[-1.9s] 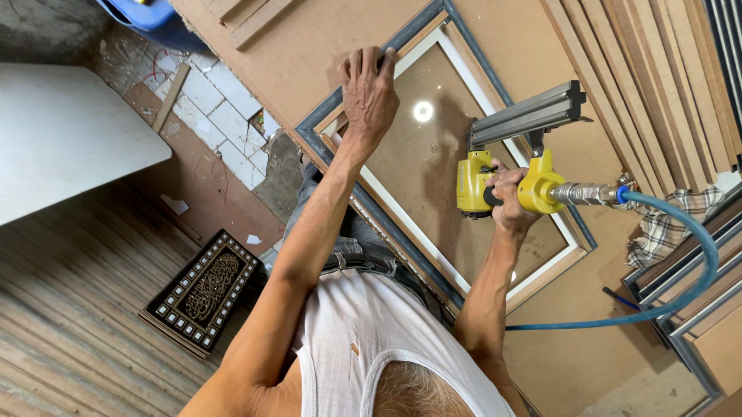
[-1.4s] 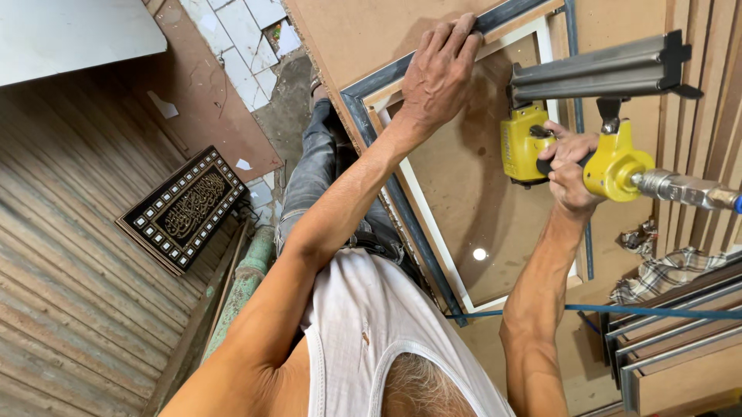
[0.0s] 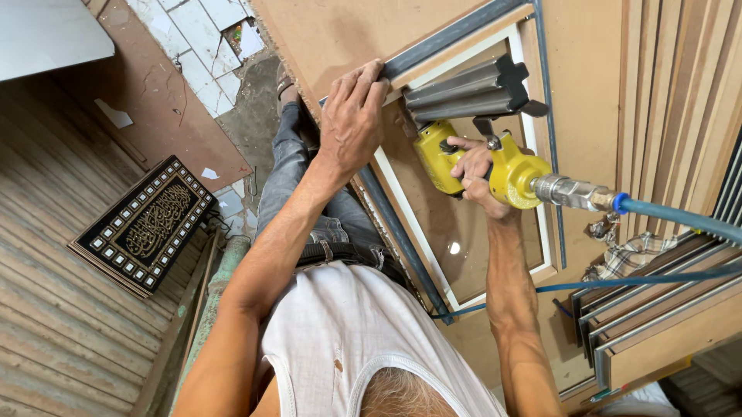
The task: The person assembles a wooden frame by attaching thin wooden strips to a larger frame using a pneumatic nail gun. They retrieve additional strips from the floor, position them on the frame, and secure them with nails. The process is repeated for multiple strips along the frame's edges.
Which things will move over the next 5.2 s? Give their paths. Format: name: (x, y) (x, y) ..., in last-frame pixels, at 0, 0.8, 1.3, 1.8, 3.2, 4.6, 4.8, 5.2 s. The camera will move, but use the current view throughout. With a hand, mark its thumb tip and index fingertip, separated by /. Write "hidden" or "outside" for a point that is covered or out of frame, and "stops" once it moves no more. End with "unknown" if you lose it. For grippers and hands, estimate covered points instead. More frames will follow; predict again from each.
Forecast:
yellow pneumatic nail gun: (478, 148) (491, 188) (494, 355) (504, 341) stops
gray picture frame with white liner: (452, 162) (452, 162) (437, 150) (463, 166) hidden hidden hidden hidden
gray picture frame with white liner: hidden hidden hidden hidden outside outside (602, 141) (434, 144)
short wooden strip: (435, 64) (438, 60) outside (429, 36) hidden hidden hidden hidden
left hand: (382, 102)/(384, 78) (382, 92)/(386, 75) (356, 20)/outside (414, 95)/(444, 31) unknown
right hand: (469, 180)/(478, 183) (479, 220)/(489, 215) (490, 367)/(484, 365) (425, 289)/(412, 257) outside (658, 249)/(633, 255) (518, 272)/(507, 272) (442, 294)/(443, 295)

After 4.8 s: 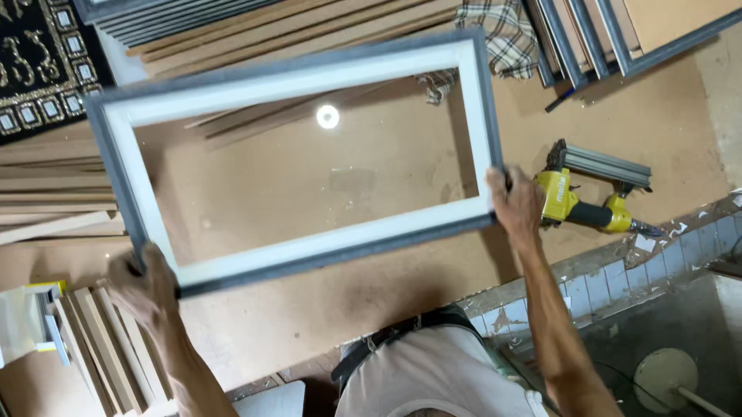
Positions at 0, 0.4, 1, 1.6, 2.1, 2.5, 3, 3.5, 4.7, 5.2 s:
yellow pneumatic nail gun: (589, 199) (589, 199) (594, 195) (571, 179) (568, 182) (563, 185) (558, 185) (536, 189) (468, 197) (398, 216)
gray picture frame with white liner: (304, 162) (345, 239) (337, 253) stops
long thin wooden strip: (319, 114) (319, 114) (328, 96) (300, 137) (330, 188) (327, 194) (332, 188) (331, 190) (323, 198) (309, 200)
left hand: (144, 243)/(147, 260) (220, 321)/(207, 329) (320, 110)/(320, 93) (299, 144)/(298, 134) (321, 193)/(326, 184) (313, 196)/(321, 190) (379, 172)/(386, 154) (381, 170)/(391, 155) (385, 174)/(394, 162) (340, 185)/(347, 181)
right hand: (489, 167)/(497, 168) (516, 241)/(521, 235) (612, 179)/(612, 178) (576, 173)/(590, 162) (570, 172)/(579, 169) (570, 179)/(579, 172) (582, 168)/(603, 146) (554, 198)/(580, 164) (488, 215)/(493, 207) (425, 228)/(427, 220)

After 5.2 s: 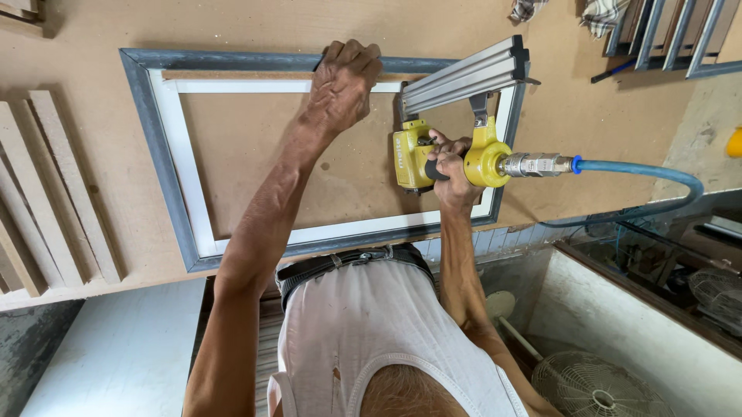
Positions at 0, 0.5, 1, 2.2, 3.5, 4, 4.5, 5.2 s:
yellow pneumatic nail gun: (452, 139) (444, 145) (347, 138) (412, 145) (362, 128) (355, 137) (365, 119) (377, 107)
long thin wooden strip: (325, 76) (335, 73) (354, 76) (336, 60) stops
short wooden strip: hidden hidden hidden hidden hidden hidden (167, 169) (182, 147)
left hand: (362, 73)/(372, 71) (366, 71)/(376, 64) (258, 75)/(265, 66) (135, 91)/(117, 80) outside outside (179, 185)/(166, 166) (176, 138)/(160, 116)
right hand: (447, 158)/(456, 151) (436, 164)/(443, 163) (345, 160)/(355, 149) (412, 157)/(424, 138) (346, 146)/(353, 130) (336, 155)/(343, 143) (358, 137)/(365, 138) (388, 130)/(388, 125)

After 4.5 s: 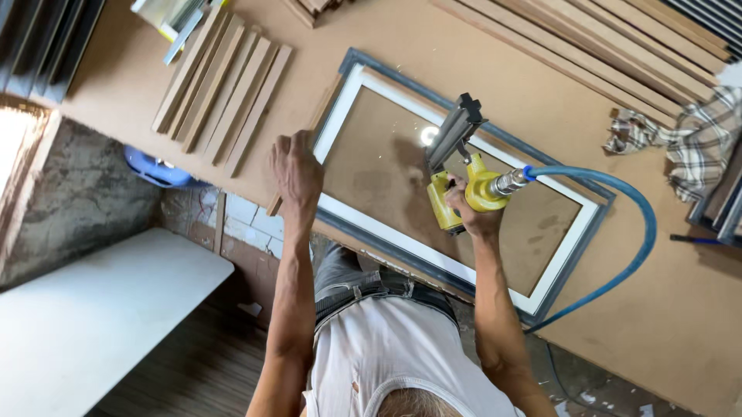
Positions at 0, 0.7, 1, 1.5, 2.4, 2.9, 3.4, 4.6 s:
yellow pneumatic nail gun: (464, 180) (480, 171) (462, 130) (426, 100) (407, 141) (386, 158) (447, 181) (631, 322)
short wooden strip: (306, 145) (320, 133) (332, 135) (339, 126) (326, 143) (323, 144) (327, 130) hidden
left hand: (304, 160)/(307, 143) (330, 126)/(332, 107) (345, 135)/(340, 114) (361, 131)/(342, 119) (335, 159)/(326, 143) (328, 179)/(316, 172) (313, 177)/(310, 172) unknown
right hand: (451, 191)/(457, 194) (480, 193)/(482, 188) (470, 153)/(469, 140) (433, 127)/(432, 117) (416, 166)/(418, 157) (399, 184)/(396, 177) (457, 209)/(457, 201) (629, 329)/(650, 323)

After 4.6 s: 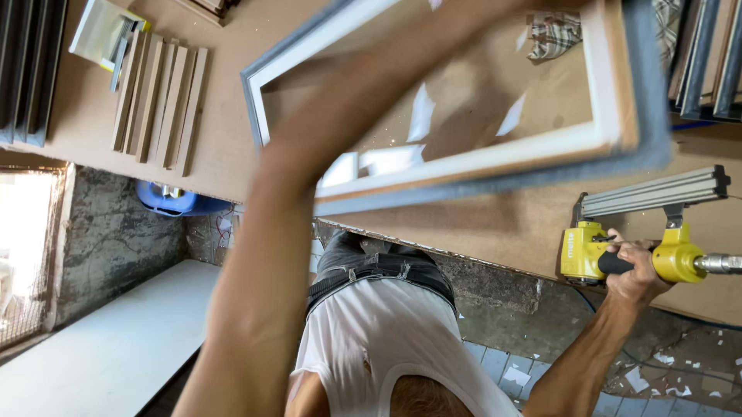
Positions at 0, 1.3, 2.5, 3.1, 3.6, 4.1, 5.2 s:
yellow pneumatic nail gun: (632, 241) (647, 269) (634, 275) (645, 282) (645, 269) (648, 272) (553, 196)
long thin wooden strip: hidden outside (413, 98) (411, 100) (413, 101) (405, 103) (392, 109)
right hand: (631, 250)/(653, 237) (651, 272)/(673, 268) (636, 275)/(639, 277) (655, 280)/(676, 277) (657, 272)/(659, 280) (653, 269)/(659, 266) (547, 210)/(552, 212)

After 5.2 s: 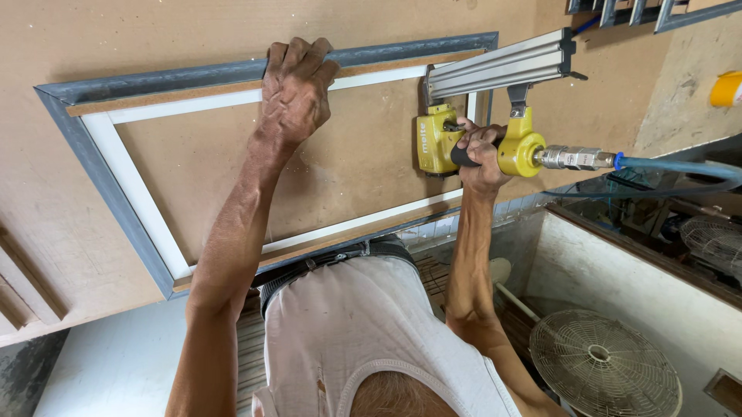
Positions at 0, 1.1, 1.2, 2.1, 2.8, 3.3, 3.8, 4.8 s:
yellow pneumatic nail gun: (481, 127) (421, 130) (408, 133) (310, 154) (364, 96) (303, 85) (303, 83) (297, 61)
long thin wooden strip: (284, 83) (269, 74) (276, 68) (273, 72) (228, 44) stops
short wooden strip: hidden hidden hidden hidden hidden hidden outside (129, 141)
left hand: (326, 75)/(332, 68) (328, 64)/(337, 60) (324, 59)/(336, 51) (232, 87)/(230, 70) (25, 198)/(10, 191) unknown
right hand: (478, 144)/(484, 145) (417, 154)/(423, 151) (405, 153)/(412, 145) (314, 173)/(323, 160) (373, 111)/(381, 88) (311, 93)/(316, 91) (309, 94)/(312, 94) (324, 81)/(312, 72)

